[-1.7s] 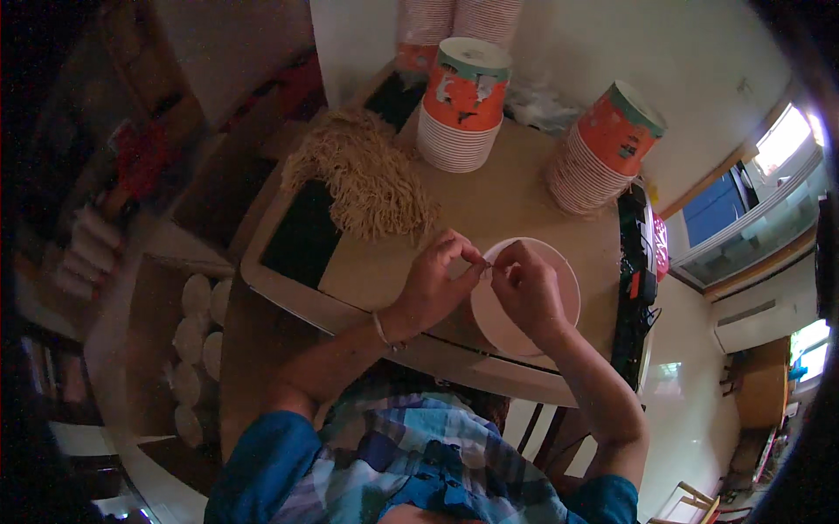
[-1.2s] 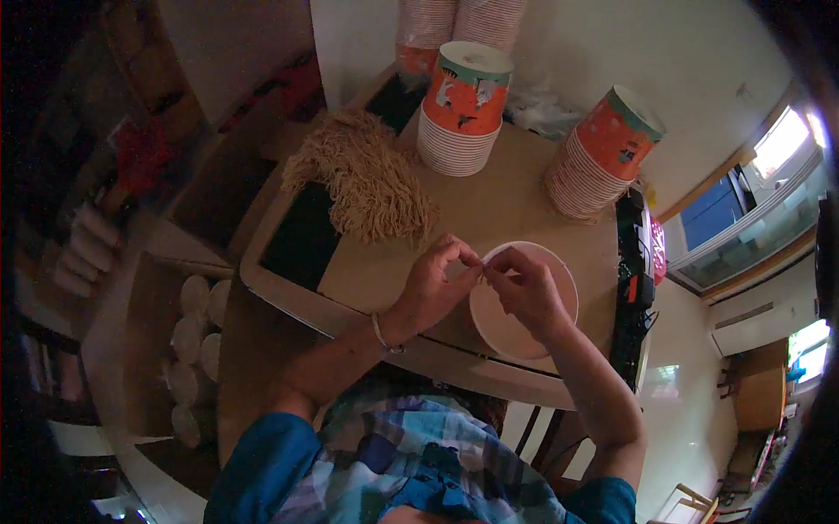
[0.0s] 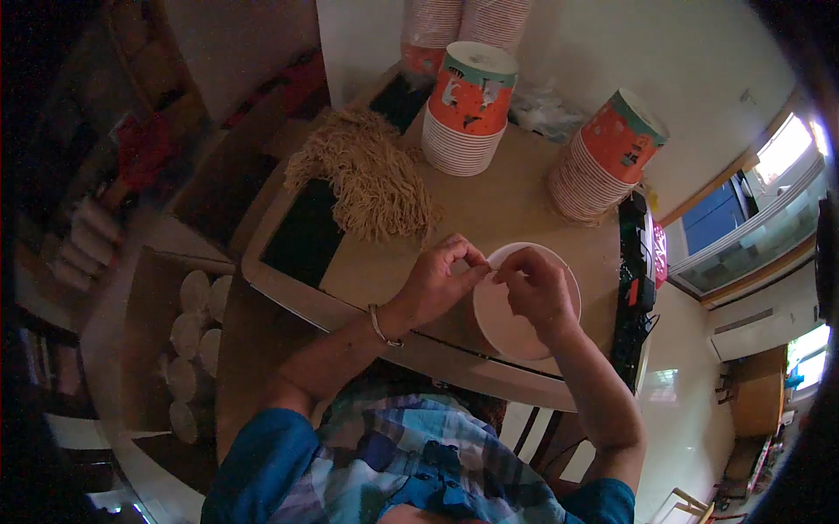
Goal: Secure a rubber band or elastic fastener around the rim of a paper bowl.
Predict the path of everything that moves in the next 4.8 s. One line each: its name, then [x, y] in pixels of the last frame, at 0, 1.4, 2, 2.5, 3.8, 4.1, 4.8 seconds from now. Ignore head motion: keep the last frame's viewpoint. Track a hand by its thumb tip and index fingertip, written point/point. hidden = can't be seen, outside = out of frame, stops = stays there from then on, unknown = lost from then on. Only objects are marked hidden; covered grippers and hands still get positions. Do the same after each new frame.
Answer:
right hand: [500, 273]/[501, 270] [503, 272]/[504, 272] [495, 277]/[498, 275] [498, 281]/[502, 274] [500, 275]/[499, 270] [505, 274]/[500, 268] [494, 267]/[484, 262]

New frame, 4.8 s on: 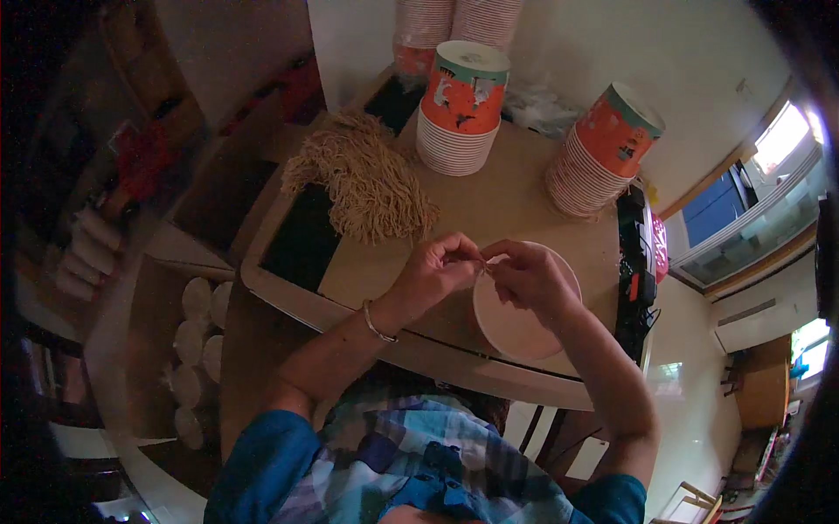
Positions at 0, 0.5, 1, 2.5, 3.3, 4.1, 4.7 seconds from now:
short tan cord: [485, 267] [478, 264] [475, 262] [491, 271] [489, 270] [502, 267] [499, 281]
left hand: [476, 267]/[479, 263] [469, 267]/[470, 262] [463, 262]/[469, 257] [485, 276]/[481, 273] [472, 274]/[476, 267] [486, 271]/[488, 264] [488, 294]/[487, 284]
right hand: [491, 266]/[481, 262] [489, 264]/[487, 268] [486, 264]/[485, 269] [499, 267]/[496, 266] [497, 267]/[494, 267] [511, 278]/[511, 274] [509, 274]/[507, 279]

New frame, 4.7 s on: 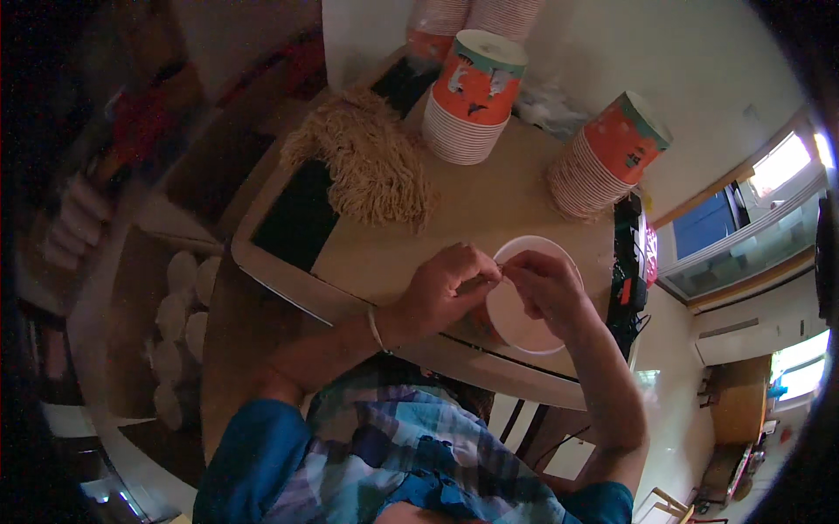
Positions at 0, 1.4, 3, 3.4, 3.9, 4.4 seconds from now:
left hand: [491, 285]/[491, 276] [493, 300]/[495, 292] [460, 253]/[463, 258] [490, 274]/[486, 286] [478, 273]/[477, 279] [483, 266]/[485, 261]

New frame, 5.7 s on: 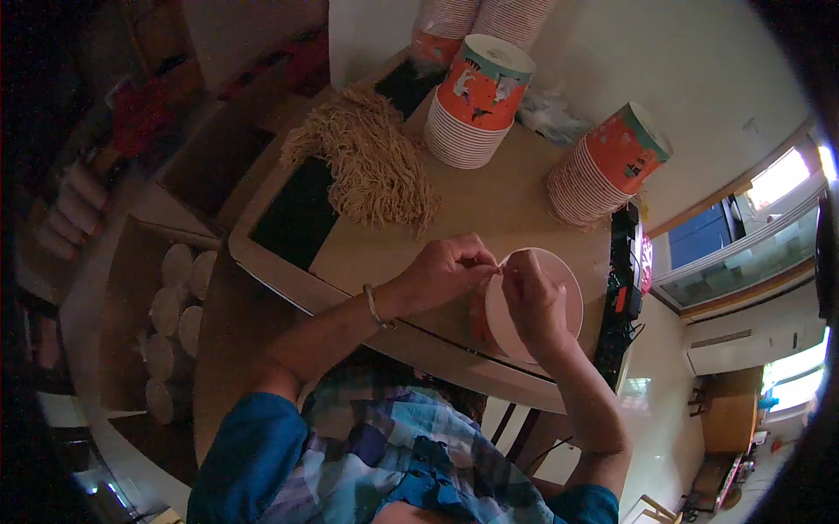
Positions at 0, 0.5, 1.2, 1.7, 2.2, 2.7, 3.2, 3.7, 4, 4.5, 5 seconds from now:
right hand: [507, 276]/[512, 262] [507, 278]/[505, 265] [504, 279]/[504, 273] [502, 277]/[501, 274] [501, 278]/[500, 274] [502, 278]/[499, 273] [507, 280]/[506, 273] [508, 275]/[507, 268] [509, 270]/[509, 266] [513, 270]/[515, 262] [509, 278]/[507, 257]

